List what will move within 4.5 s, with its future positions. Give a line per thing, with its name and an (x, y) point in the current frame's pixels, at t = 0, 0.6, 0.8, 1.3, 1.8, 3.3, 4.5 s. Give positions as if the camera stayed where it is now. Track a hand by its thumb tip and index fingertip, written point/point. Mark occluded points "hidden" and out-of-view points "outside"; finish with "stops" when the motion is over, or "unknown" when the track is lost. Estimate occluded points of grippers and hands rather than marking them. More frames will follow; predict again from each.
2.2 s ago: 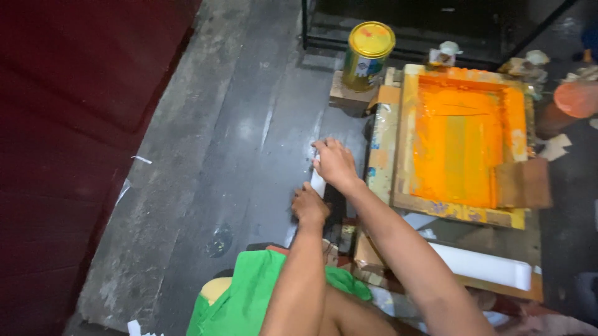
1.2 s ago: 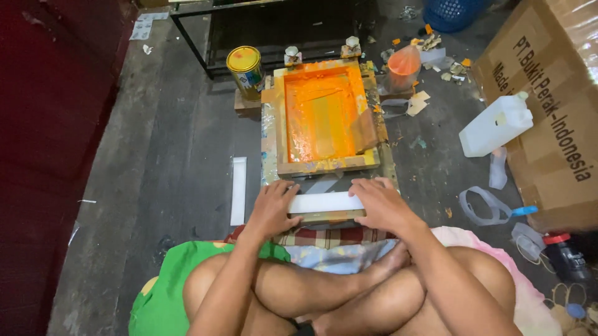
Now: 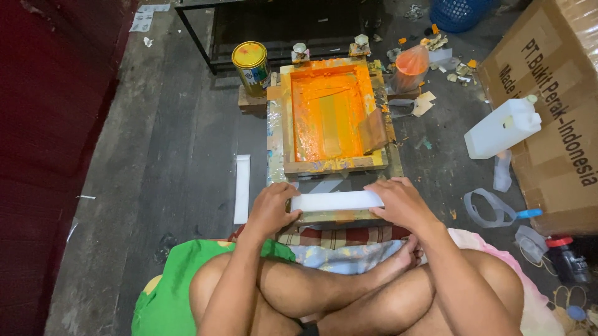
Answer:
thin translucent fabric strip: hidden (337, 195) (336, 181) (338, 177) (389, 174) (401, 177) (398, 177)
left hand: (299, 213)/(299, 194) (299, 197)/(298, 196) (297, 187)/(298, 188) (293, 176)/(294, 175) (342, 218)/(343, 189) (347, 211)/(348, 186) (365, 210)/(367, 179)
right hand: (370, 210)/(369, 190) (371, 209)/(369, 190) (369, 207)/(368, 185) (390, 181)/(385, 176) (441, 188)/(441, 177) (441, 182)/(438, 180) (436, 185)/(433, 182)

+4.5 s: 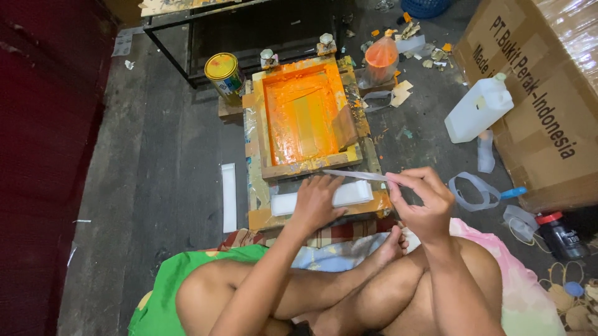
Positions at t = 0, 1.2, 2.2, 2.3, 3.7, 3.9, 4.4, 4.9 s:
thin translucent fabric strip: (357, 175) (339, 184) (312, 182) (309, 181) (310, 176) stops
left hand: (343, 209)/(342, 178) (314, 211)/(311, 196) (286, 178)/(283, 165) stops
right hand: (394, 179)/(390, 176) (371, 198)/(366, 196) (332, 205)/(329, 207) (328, 202)/(324, 204) (310, 194)/(306, 177) stops

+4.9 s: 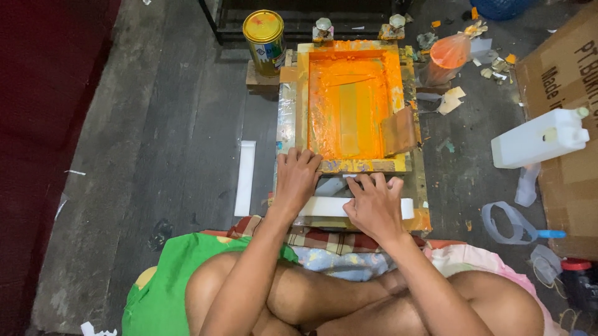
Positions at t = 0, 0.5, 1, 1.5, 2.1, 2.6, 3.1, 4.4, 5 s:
wooden squeegee: (398, 133) (398, 133) (398, 131) (397, 129) (371, 130) (356, 105) (351, 92) (350, 165) (352, 160)
left hand: (319, 174)/(321, 159) (323, 168)/(319, 155) (323, 166)/(317, 159) (322, 162)/(319, 154) (339, 152)/(338, 136) (348, 104)/(348, 93) (343, 91)/(346, 82) (338, 164)/(342, 162) (349, 168)/(347, 166)
right hand: (354, 198)/(348, 179) (408, 169)/(400, 159) (400, 132)/(419, 118) (394, 135)/(407, 129) (382, 136)/(371, 122) (364, 95)/(360, 95) (356, 82)/(356, 88) (364, 171)/(355, 163) (363, 171)/(352, 156)

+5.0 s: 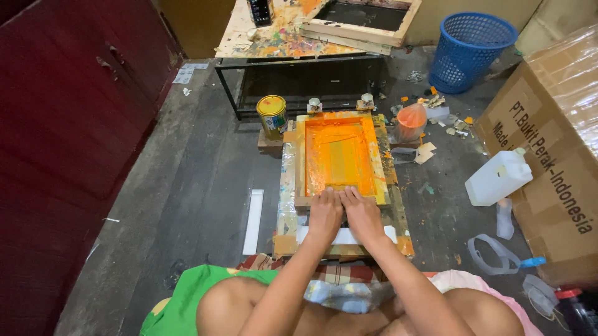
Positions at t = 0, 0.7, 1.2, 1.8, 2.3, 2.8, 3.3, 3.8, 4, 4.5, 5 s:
wooden squeegee: (340, 193) (339, 198) (338, 199) (340, 199) (338, 177) (336, 148) (338, 148) (340, 185) (341, 192) stops
left hand: (337, 199)/(336, 198) (334, 200)/(335, 198) (332, 202)/(334, 199) (333, 201)/(335, 199) (330, 178)/(336, 171) (330, 147)/(334, 139) (330, 148)/(334, 146) (329, 189)/(332, 188) (330, 197)/(332, 196) (330, 200)/(334, 201) (337, 204)/(339, 199)
right hand: (351, 204)/(341, 192) (345, 209)/(341, 192) (345, 205)/(345, 199) (354, 204)/(347, 197) (350, 179)/(339, 170) (347, 148)/(338, 140) (350, 147)/(339, 144) (356, 188)/(344, 180) (357, 195)/(343, 186) (357, 208)/(346, 198) (351, 206)/(342, 195)

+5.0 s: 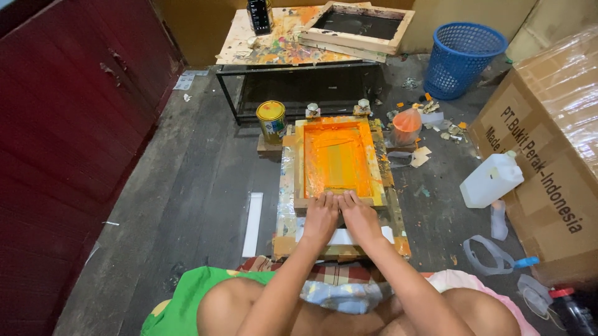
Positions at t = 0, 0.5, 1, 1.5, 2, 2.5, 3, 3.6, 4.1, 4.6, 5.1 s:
wooden squeegee: (338, 196) (337, 194) (340, 194) (340, 192) (339, 197) (337, 203) (338, 198) (335, 159) (333, 153) (337, 187) (339, 203)
left hand: (335, 204)/(337, 199) (334, 207)/(336, 196) (334, 208)/(338, 196) (336, 208)/(338, 195) (332, 204)/(336, 197) (329, 207)/(334, 197) (330, 203)/(333, 198) (328, 158)/(331, 155) (326, 154)/(330, 150) (327, 188)/(332, 187) (328, 204)/(332, 204)
right hand: (349, 207)/(340, 197) (349, 208)/(339, 196) (350, 207)/(340, 195) (350, 207)/(340, 194) (347, 214)/(341, 199) (348, 211)/(343, 202) (350, 201)/(346, 201) (348, 161)/(336, 153) (346, 154)/(334, 149) (352, 191)/(341, 188) (355, 211)/(343, 202)

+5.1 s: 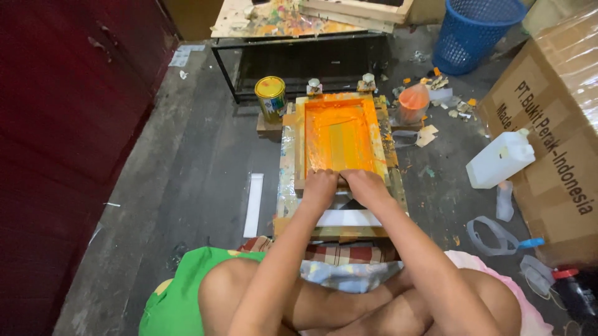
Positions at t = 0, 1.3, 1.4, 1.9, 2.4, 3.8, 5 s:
wooden squeegee: (340, 179) (342, 175) (342, 175) (342, 173) (342, 174) (342, 181) (337, 128)
left hand: (329, 180)/(333, 180) (340, 195)/(338, 176) (341, 195)/(339, 175) (341, 194)/(339, 175) (338, 189)/(340, 175) (334, 177)/(335, 179) (331, 126)/(334, 119)
right hand: (357, 188)/(345, 179) (356, 194)/(342, 176) (356, 194)/(343, 176) (356, 193)/(344, 176) (355, 192)/(344, 176) (353, 189)/(344, 179) (344, 127)/(337, 121)

